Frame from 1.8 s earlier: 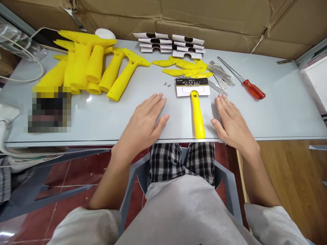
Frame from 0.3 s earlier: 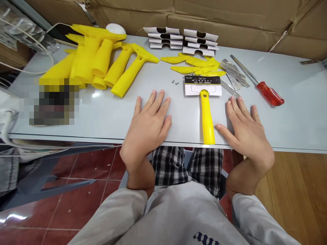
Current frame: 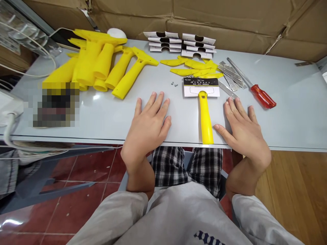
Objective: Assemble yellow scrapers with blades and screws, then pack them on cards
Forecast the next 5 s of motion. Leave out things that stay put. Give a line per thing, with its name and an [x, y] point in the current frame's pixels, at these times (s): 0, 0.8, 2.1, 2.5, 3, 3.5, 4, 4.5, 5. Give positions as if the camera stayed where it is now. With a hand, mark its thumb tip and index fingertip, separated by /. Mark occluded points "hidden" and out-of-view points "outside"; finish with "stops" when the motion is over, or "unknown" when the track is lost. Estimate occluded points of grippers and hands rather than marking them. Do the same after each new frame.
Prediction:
yellow scraper with card sleeve: [204, 108] [204, 108] [215, 130] [270, 145] [284, 120] [269, 80] [280, 66] stops
red-handled screwdriver: [253, 87] [246, 89] [241, 90] stops
pair of small screws: hidden hidden hidden [228, 115] [228, 115] [228, 115] [228, 115] [228, 115] [214, 106]
right hand: [215, 125]/[223, 103] [214, 125]/[223, 103] [214, 129]/[208, 117] [264, 145]/[264, 131] [281, 116]/[279, 106] [266, 78]/[265, 71] [244, 100]/[245, 93] [237, 117]/[234, 113] [216, 107]/[212, 104]

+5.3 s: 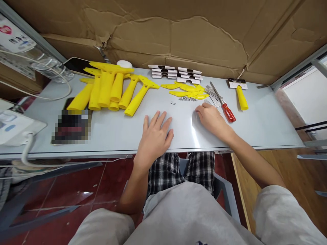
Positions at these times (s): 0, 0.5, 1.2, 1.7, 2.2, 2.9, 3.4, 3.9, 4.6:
yellow scraper handle: [138, 97] [138, 97] [142, 103] [168, 133] [180, 123] [188, 122] [190, 121] stops
red-handled screwdriver: [223, 105] [223, 105] [223, 105] [223, 105] [225, 106] [229, 109] [230, 101] [227, 98] [227, 98]
left hand: [170, 129]/[170, 119] [146, 117]/[148, 112] [142, 116]/[144, 106] [161, 151]/[169, 143] [180, 140]/[181, 131] [190, 150]/[193, 134] [179, 119]/[180, 112] [163, 87]/[165, 94] [157, 81]/[163, 88]
right hand: [200, 111]/[197, 114] [201, 117]/[197, 119] [192, 103]/[186, 106] [192, 102]/[187, 103] [201, 93]/[198, 92] [210, 94]/[210, 93] [227, 103]/[224, 95] unknown

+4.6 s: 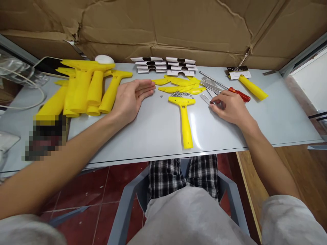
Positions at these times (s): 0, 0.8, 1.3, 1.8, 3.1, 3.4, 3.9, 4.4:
metal scraper blade: [207, 101] [211, 103] [209, 101] hidden [180, 83] [178, 88] [180, 89] [181, 94]
left hand: [141, 76]/[151, 83] [129, 73]/[138, 78] [138, 78]/[133, 79] [150, 84]/[152, 92] [176, 82]/[168, 75] [170, 84]/[165, 87] [170, 88]/[167, 88] [170, 97]/[171, 99]
right hand: [213, 104]/[211, 103] [225, 87]/[222, 89] [215, 109]/[214, 103] unknown

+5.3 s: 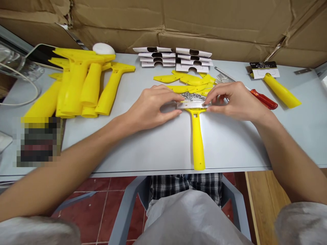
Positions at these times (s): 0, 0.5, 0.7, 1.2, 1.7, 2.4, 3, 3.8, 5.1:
left hand: [180, 110]/[184, 103] [179, 103]/[182, 103] [179, 104]/[182, 105] stops

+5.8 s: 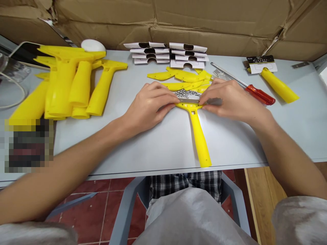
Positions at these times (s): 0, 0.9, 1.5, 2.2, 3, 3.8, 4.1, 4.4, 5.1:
yellow scraper handle: [198, 133] [199, 137] [199, 133] [202, 131] [202, 130] [197, 136] [196, 138] stops
right hand: [203, 105]/[198, 106] [201, 109]/[198, 107] [203, 106]/[198, 104] [207, 98]/[201, 101] [206, 96]/[200, 99] [202, 100]/[197, 98] [202, 102]/[198, 102] [202, 105]/[199, 104] [198, 109]/[197, 102]

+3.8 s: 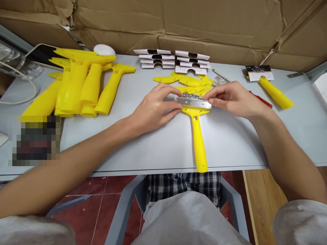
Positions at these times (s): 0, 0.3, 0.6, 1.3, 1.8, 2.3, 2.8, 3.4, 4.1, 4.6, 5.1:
metal scraper blade: [194, 103] [194, 106] [194, 107] [193, 107] [193, 106] [192, 106] [191, 105] [194, 105] [198, 105] [195, 111] [193, 106]
left hand: [179, 108]/[181, 110] [179, 109]/[182, 110] [179, 109]/[182, 111] [178, 110]/[182, 108] [178, 109]/[182, 106] [175, 107]/[176, 103] [174, 109]/[172, 110] [181, 113]/[183, 108] [170, 94]/[173, 91] [173, 93]/[175, 95] [173, 90]/[173, 94]
right hand: [204, 103]/[199, 102] [203, 106]/[200, 105] [204, 108]/[201, 107] [200, 112]/[199, 105] [202, 112]/[198, 106] [202, 108]/[201, 105] [204, 109]/[200, 112] [210, 107]/[204, 104] [218, 101]/[217, 106] [214, 109]/[215, 114] [209, 110]/[207, 112]

